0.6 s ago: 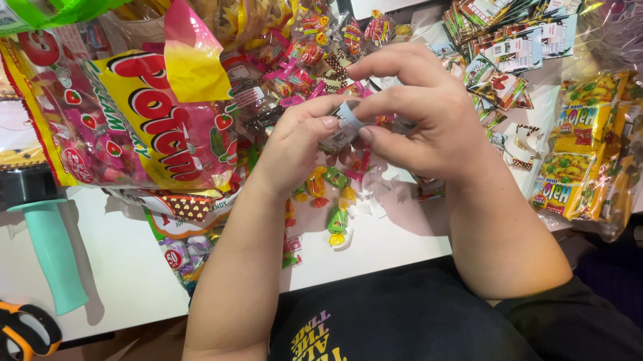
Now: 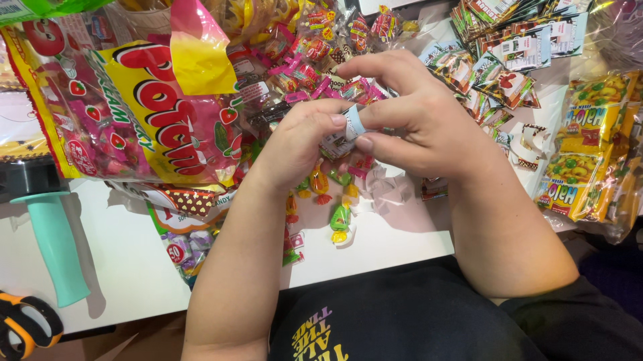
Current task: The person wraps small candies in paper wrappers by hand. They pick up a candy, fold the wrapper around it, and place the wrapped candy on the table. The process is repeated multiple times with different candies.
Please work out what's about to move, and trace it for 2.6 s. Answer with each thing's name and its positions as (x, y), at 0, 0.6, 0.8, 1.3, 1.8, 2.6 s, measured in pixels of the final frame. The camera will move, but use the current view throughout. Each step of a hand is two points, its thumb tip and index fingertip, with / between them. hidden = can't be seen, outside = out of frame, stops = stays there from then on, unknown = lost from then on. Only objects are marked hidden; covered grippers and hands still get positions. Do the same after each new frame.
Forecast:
light blue printed paper wrapper: (345, 131) (348, 95) (354, 102) (355, 87) (349, 91) (354, 100)
left hand: (345, 121)/(356, 138) (349, 114)/(354, 78) (357, 117)/(362, 85) (369, 114)/(347, 74) (354, 105)/(343, 80) (365, 113)/(353, 81)
right hand: (357, 138)/(349, 135) (400, 77)/(387, 74) (371, 86)/(375, 83) (386, 84)/(375, 79) (374, 103)/(356, 81) (376, 107)/(357, 101)

